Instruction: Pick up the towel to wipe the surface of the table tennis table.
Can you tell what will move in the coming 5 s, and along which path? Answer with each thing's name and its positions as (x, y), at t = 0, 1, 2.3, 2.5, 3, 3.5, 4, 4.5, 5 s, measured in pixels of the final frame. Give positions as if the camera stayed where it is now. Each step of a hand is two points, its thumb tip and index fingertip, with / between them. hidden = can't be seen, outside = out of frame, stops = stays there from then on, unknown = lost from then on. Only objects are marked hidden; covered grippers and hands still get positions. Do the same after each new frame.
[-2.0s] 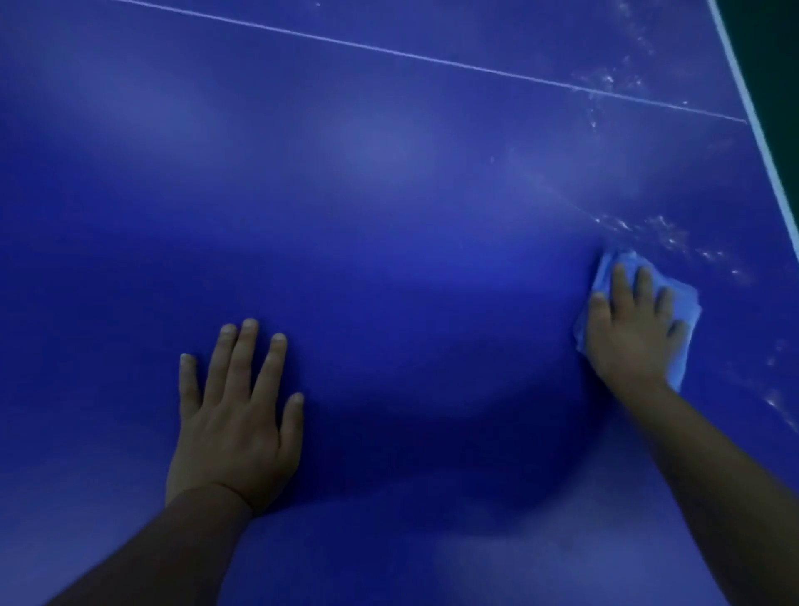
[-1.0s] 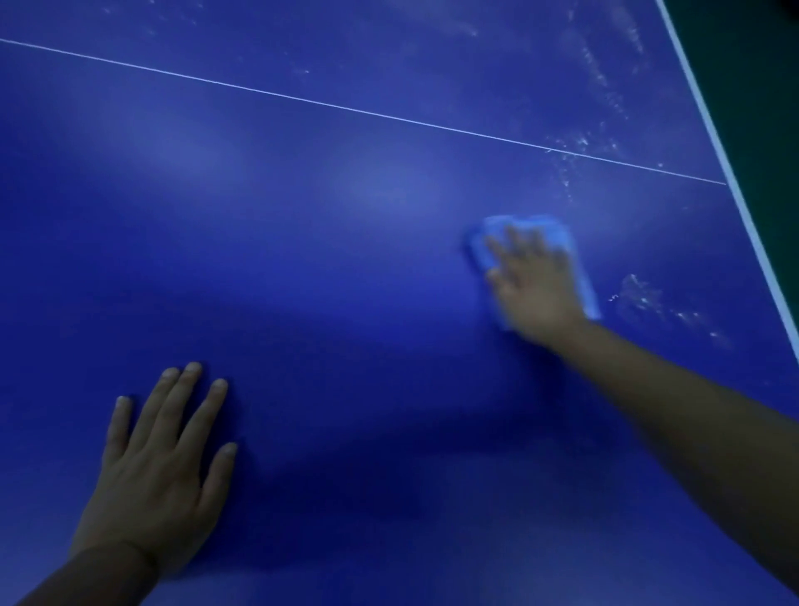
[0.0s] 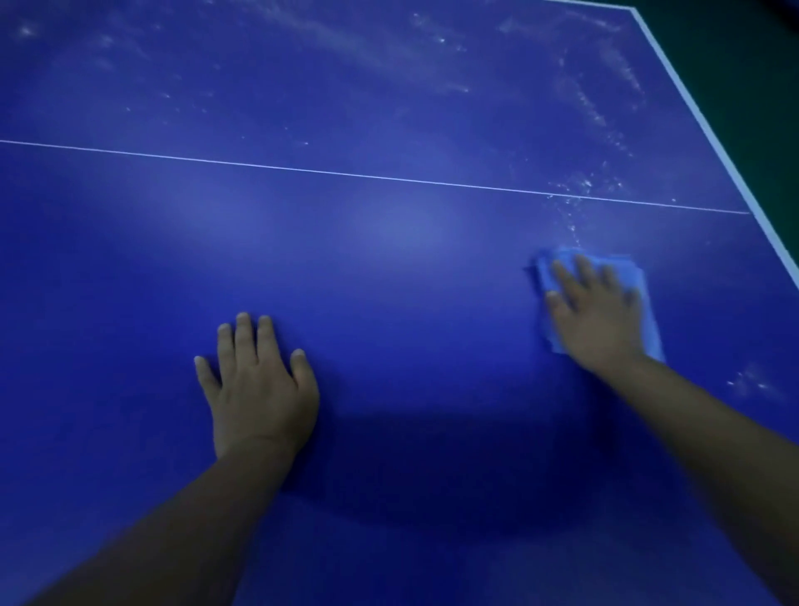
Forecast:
folded light blue towel: (599, 306) (555, 218) (636, 304) (619, 251) (652, 326) (682, 418) outside outside outside
left hand: (293, 351)/(257, 317) (298, 344)/(268, 321) (298, 347)/(267, 322) (300, 348)/(268, 321) (302, 345)/(266, 317) outside outside outside outside/(370, 602)
right hand: (556, 298)/(562, 266) (520, 201)/(533, 182) (594, 320)/(576, 288) (577, 251)/(579, 222) (598, 318)/(602, 284) (623, 397)/(632, 356) outside/(673, 544) outside outside

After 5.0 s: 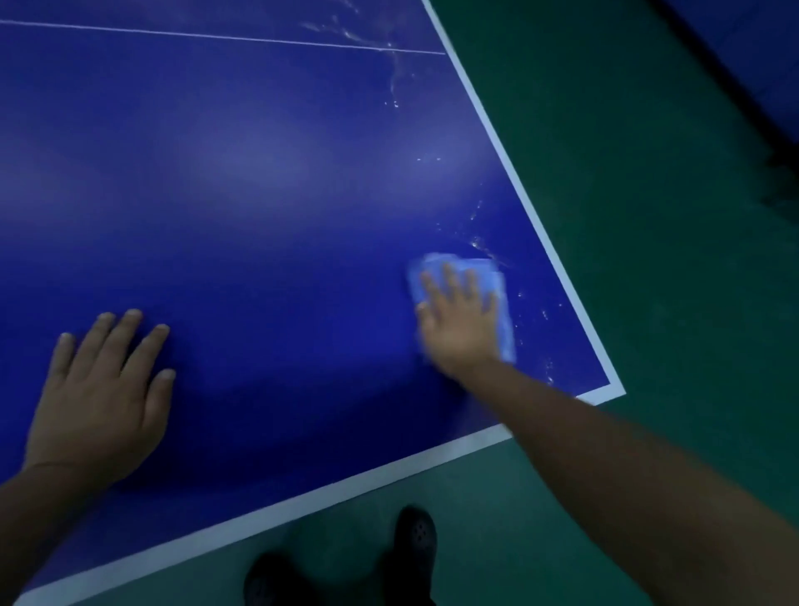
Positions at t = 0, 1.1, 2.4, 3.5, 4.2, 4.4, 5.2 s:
folded light blue towel: (462, 311) (575, 331) (454, 322) (560, 303) (596, 365) (535, 288) (498, 303)
left hand: (167, 368)/(152, 335) (379, 408)/(343, 372) (374, 407)/(342, 380) (379, 396)/(341, 381) (372, 410)/(342, 377) stops
right hand: (424, 305)/(430, 271) (542, 328)/(540, 294) (421, 342)/(409, 303) (527, 308)/(525, 274) (565, 371)/(557, 337) (498, 284)/(506, 251) (471, 320)/(457, 287)

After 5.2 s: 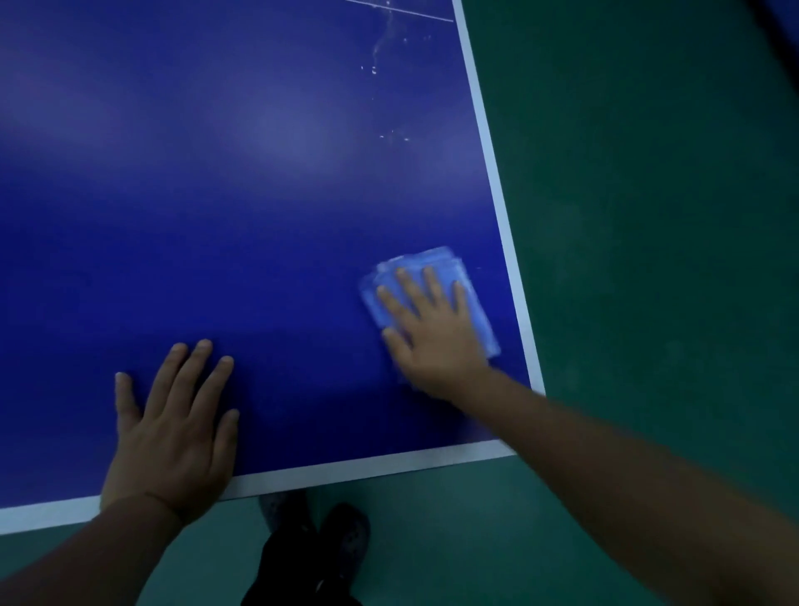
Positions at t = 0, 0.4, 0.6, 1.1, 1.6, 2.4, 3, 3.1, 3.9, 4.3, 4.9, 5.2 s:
folded light blue towel: (429, 315) (507, 337) (484, 341) (470, 257) (453, 256) (373, 252) (444, 150) (396, 184) (464, 109) (468, 219) (447, 403) (498, 267)
left hand: (232, 409)/(222, 363) (232, 409)/(222, 363) (238, 410)/(224, 365) (219, 267)/(207, 239) (209, 255)/(194, 229) (210, 257)/(195, 235) (210, 259)/(193, 240) (211, 262)/(194, 242) (258, 293)/(224, 276) (254, 292)/(222, 273) (258, 293)/(226, 269) (262, 292)/(230, 268)
right hand: (392, 328)/(387, 288) (469, 323)/(489, 286) (440, 333)/(450, 294) (458, 247)/(454, 223) (425, 243)/(429, 228) (331, 257)/(337, 227) (414, 141)/(425, 115) (365, 186)/(367, 157) (436, 110)/(438, 84) (434, 236)/(422, 202) (402, 432)/(393, 385) (472, 272)/(469, 240)

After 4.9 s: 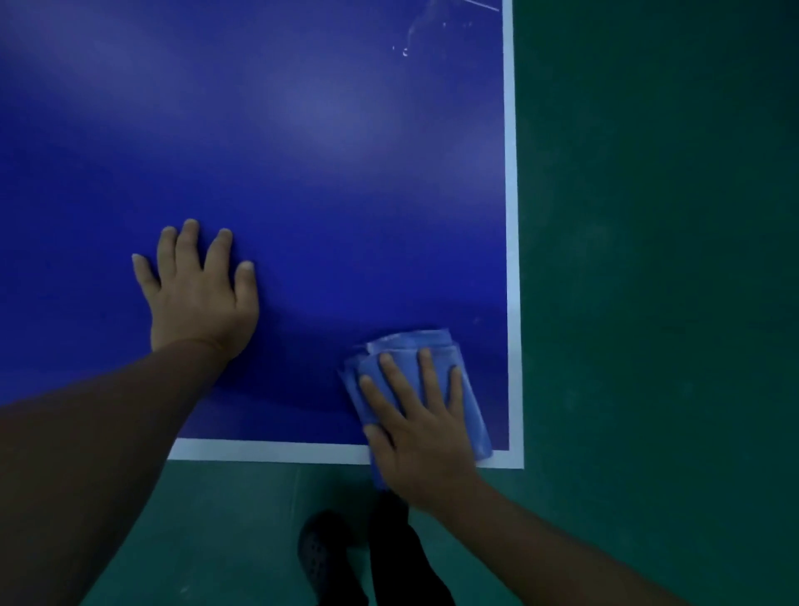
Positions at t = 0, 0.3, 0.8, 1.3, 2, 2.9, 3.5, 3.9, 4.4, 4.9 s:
folded light blue towel: (417, 404) (497, 273) (487, 279) (458, 106) (416, 35) (461, 55) (411, 18) outside outside outside
left hand: (244, 263)/(219, 234) (248, 263)/(222, 233) (260, 261)/(219, 241) (338, 191)/(279, 183) (337, 187)/(282, 184) (343, 184)/(291, 186) (392, 98)/(350, 105) (392, 100)/(351, 108) (392, 99)/(351, 110) (395, 91)/(349, 100)
right hand: (367, 425)/(366, 376) (468, 275)/(472, 241) (447, 285)/(448, 245) (428, 118)/(418, 85) (390, 46)/(380, 15) (438, 64)/(421, 35) (387, 22)/outside outside (329, 12)/outside (418, 2)/outside

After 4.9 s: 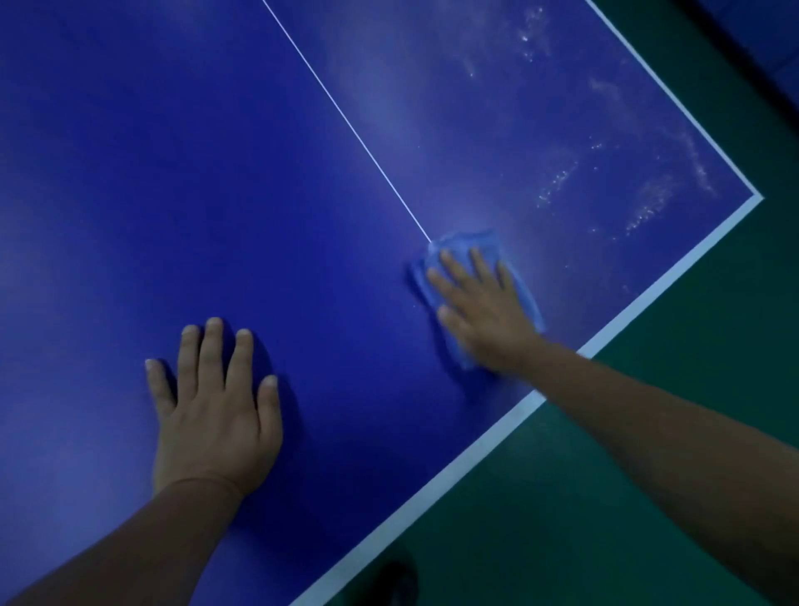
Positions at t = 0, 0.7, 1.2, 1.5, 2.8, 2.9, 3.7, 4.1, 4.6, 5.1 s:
folded light blue towel: (478, 300) (481, 396) (438, 417) (531, 319) (551, 303) (616, 263) (565, 303) (607, 277) (548, 271) (538, 196)
left hand: (267, 377)/(236, 333) (266, 375)/(237, 333) (264, 377)/(236, 331) (265, 375)/(237, 330) (421, 383)/(374, 358) (424, 398)/(371, 376) (435, 419)/(380, 394) (433, 421)/(380, 396) (435, 421)/(380, 393) (431, 316)/(374, 293)
right hand: (444, 303)/(434, 266) (463, 436)/(431, 402) (411, 458)/(383, 418) (496, 307)/(509, 270) (518, 315)/(509, 274) (589, 262)/(591, 230) (532, 304)/(530, 262) (580, 288)/(567, 252) (522, 293)/(497, 259) (511, 206)/(499, 175)

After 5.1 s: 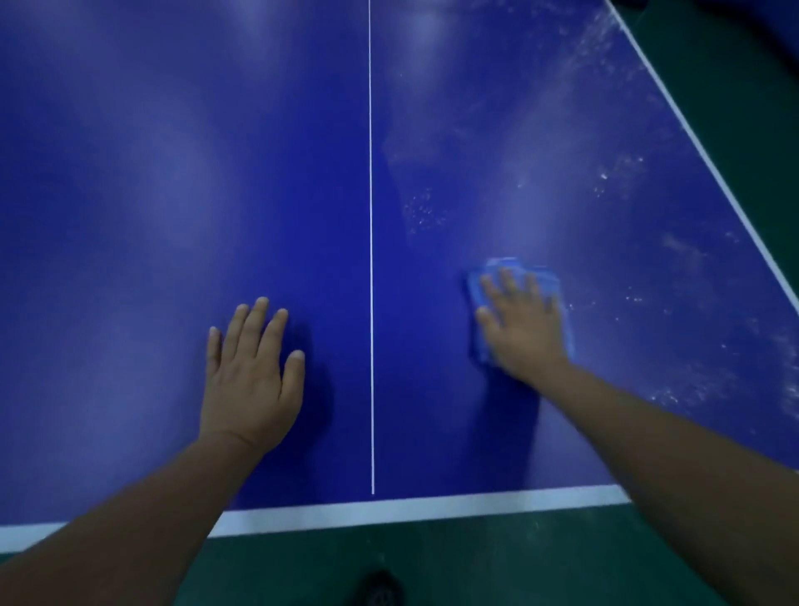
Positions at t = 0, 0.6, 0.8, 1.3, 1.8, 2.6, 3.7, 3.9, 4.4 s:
folded light blue towel: (521, 314) (599, 306) (535, 322) (518, 358) (574, 250) (414, 283) (545, 221) (457, 241) (411, 232)
left hand: (295, 352)/(278, 313) (297, 347)/(277, 313) (297, 346)/(278, 315) (296, 347)/(278, 317) (299, 345)/(279, 316) (297, 348)/(278, 319) (298, 351)/(279, 321) (299, 348)/(279, 318) (295, 252)/(288, 235)
right hand: (484, 310)/(490, 278) (568, 291)/(586, 268) (498, 313)/(513, 282) (480, 375)/(467, 336) (544, 230)/(563, 215) (373, 290)/(373, 257) (515, 205)/(534, 191) (422, 242)/(426, 218) (374, 227)/(381, 202)

